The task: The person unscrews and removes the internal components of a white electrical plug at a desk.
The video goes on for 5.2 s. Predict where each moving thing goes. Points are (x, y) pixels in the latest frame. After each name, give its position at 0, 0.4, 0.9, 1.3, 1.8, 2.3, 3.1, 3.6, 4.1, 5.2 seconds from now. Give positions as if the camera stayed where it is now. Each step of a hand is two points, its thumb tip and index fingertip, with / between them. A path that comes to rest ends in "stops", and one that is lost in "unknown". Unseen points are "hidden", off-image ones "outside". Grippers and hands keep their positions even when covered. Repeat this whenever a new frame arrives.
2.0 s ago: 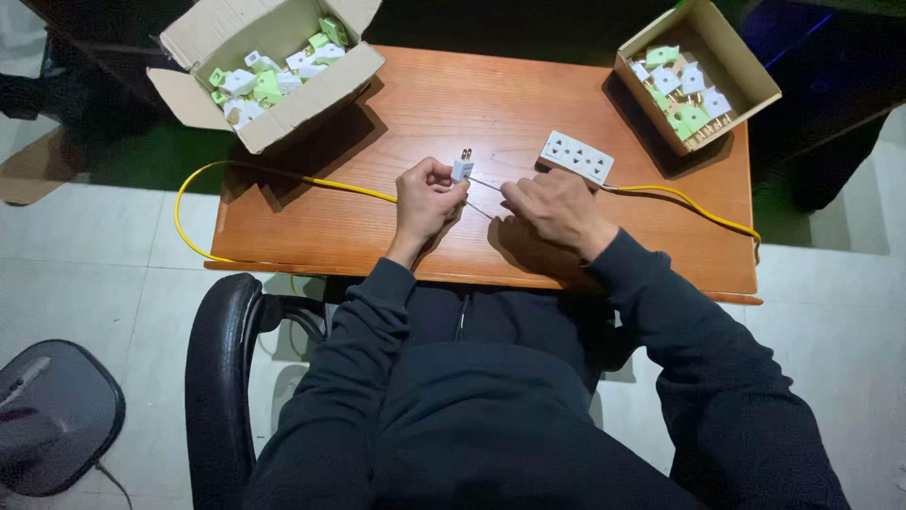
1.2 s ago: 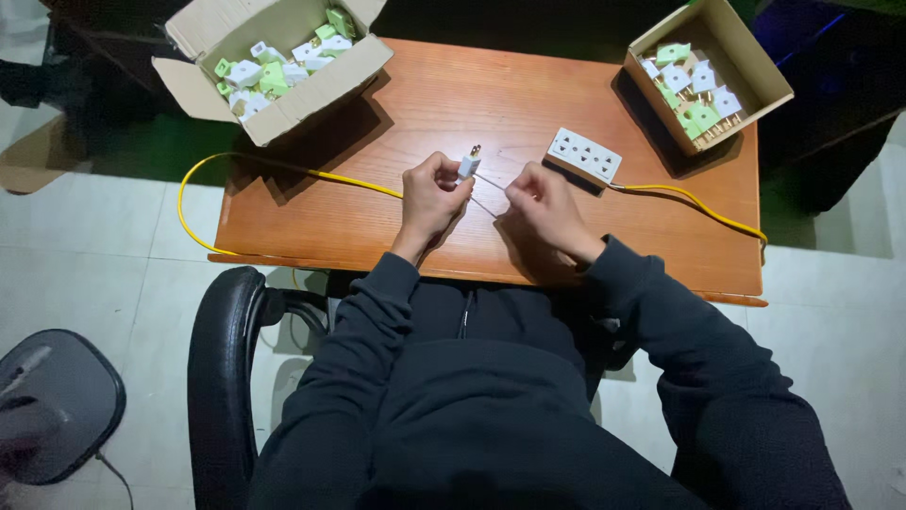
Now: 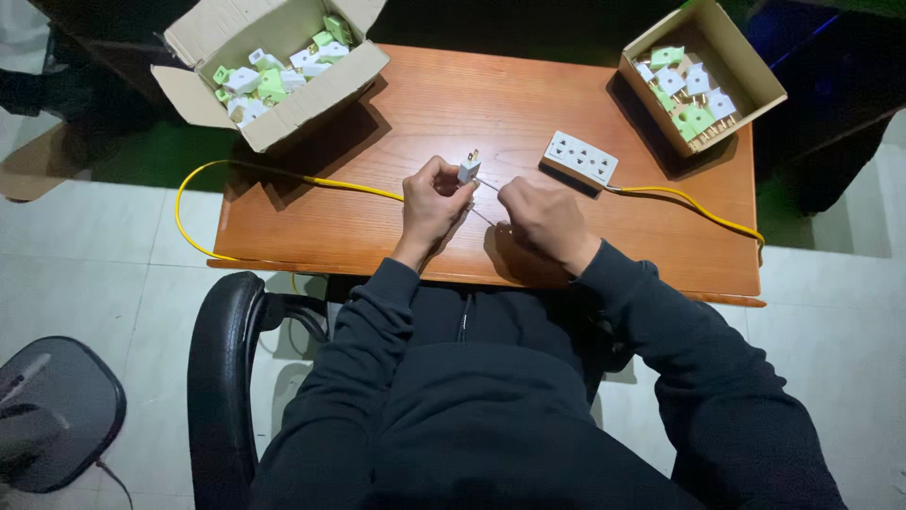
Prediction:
white electrical plug on yellow cord: (469, 169) (467, 172) (458, 163) (462, 168) (459, 168) (461, 166) (463, 162) (420, 168) hidden hidden
yellow-handled screwdriver: (505, 194) (499, 203) (503, 188) (506, 190) (511, 187) (510, 186) (578, 120) stops
white power strip: (580, 160) (580, 160) (580, 160) (580, 160) (580, 160) (580, 160) (580, 160) (558, 172) (498, 185) (500, 184)
left hand: (475, 185)/(462, 173) (472, 183)/(462, 173) (467, 174)/(463, 160) (467, 180)/(464, 163) (465, 181)/(463, 161) (465, 180)/(463, 161) (458, 176)/(447, 137) (419, 180)/(414, 155) (459, 193)/(456, 177) (467, 199)/(478, 167)
right hand: (512, 202)/(510, 201) (496, 205)/(496, 198) (505, 196)/(499, 176) (502, 194)/(515, 192) (515, 178)/(516, 184) (512, 183)/(517, 187) (599, 130)/(592, 118) (575, 196)/(580, 158) (520, 209)/(520, 163) (519, 209)/(520, 165)

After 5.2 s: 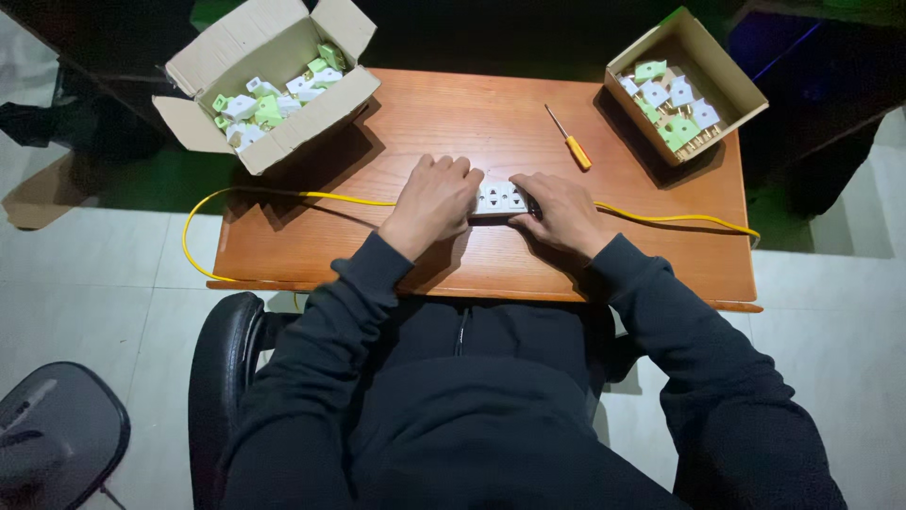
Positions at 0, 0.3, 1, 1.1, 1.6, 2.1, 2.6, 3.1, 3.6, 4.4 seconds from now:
white power strip: (491, 198) (495, 199) (481, 215) stops
left hand: (460, 214)/(470, 183) (479, 255)/(465, 259) (448, 237)/(454, 197) (446, 240)/(450, 203) stops
right hand: (512, 222)/(511, 179) (512, 222)/(513, 179) (496, 236)/(496, 191) (499, 241)/(498, 188) (502, 241)/(498, 195) stops

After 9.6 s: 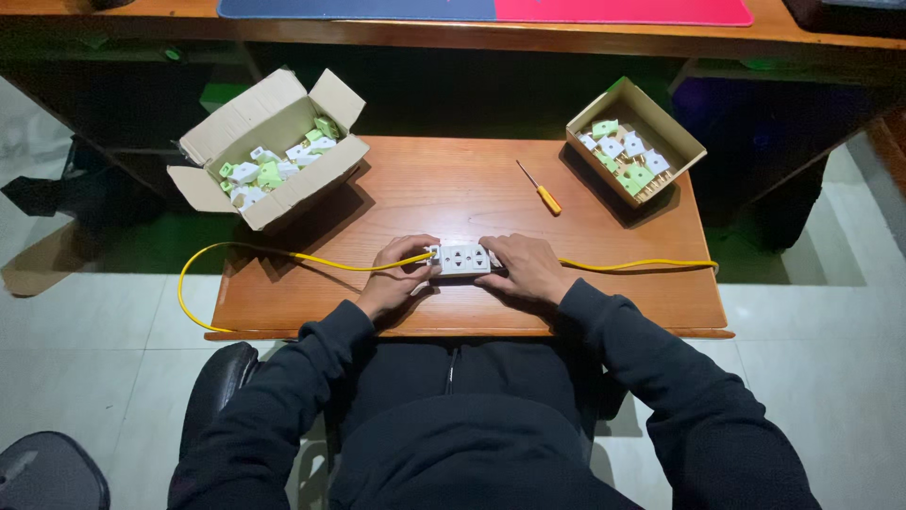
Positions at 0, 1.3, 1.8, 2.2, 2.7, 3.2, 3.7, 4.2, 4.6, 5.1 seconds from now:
white electrical plug on yellow cord: (432, 258) (461, 228) (470, 240) (469, 249) stops
white power strip: (459, 261) (471, 248) stops
left hand: (437, 269)/(440, 243) (469, 236)/(464, 216) (475, 249)/(472, 230) (453, 271)/(453, 219) (437, 271)/(438, 237) stops

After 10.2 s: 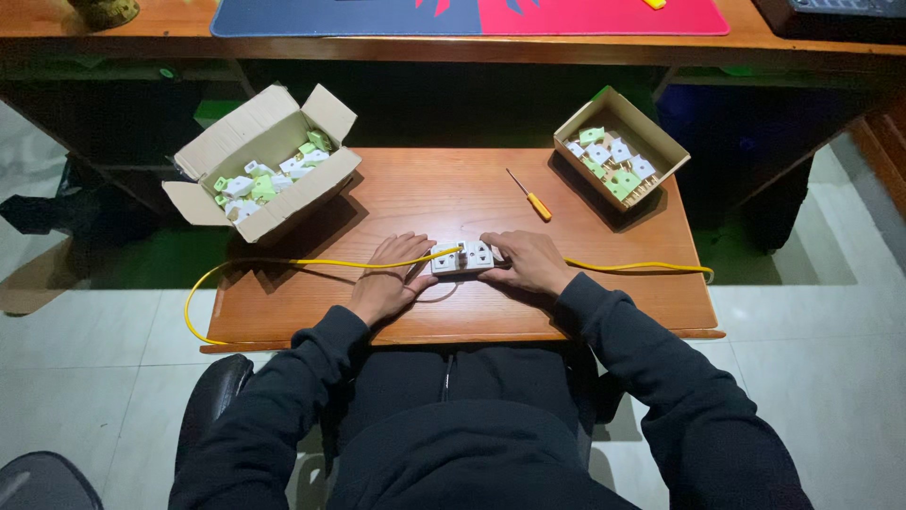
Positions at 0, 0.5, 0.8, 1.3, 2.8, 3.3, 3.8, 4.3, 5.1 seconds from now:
left hand: (435, 281)/(434, 242) (435, 281)/(435, 242) (435, 281)/(435, 242) (436, 281)/(434, 242) (436, 281)/(435, 243) (436, 282)/(434, 243) (436, 281)/(435, 242) (457, 272)/(450, 232) (471, 251)/(470, 236)

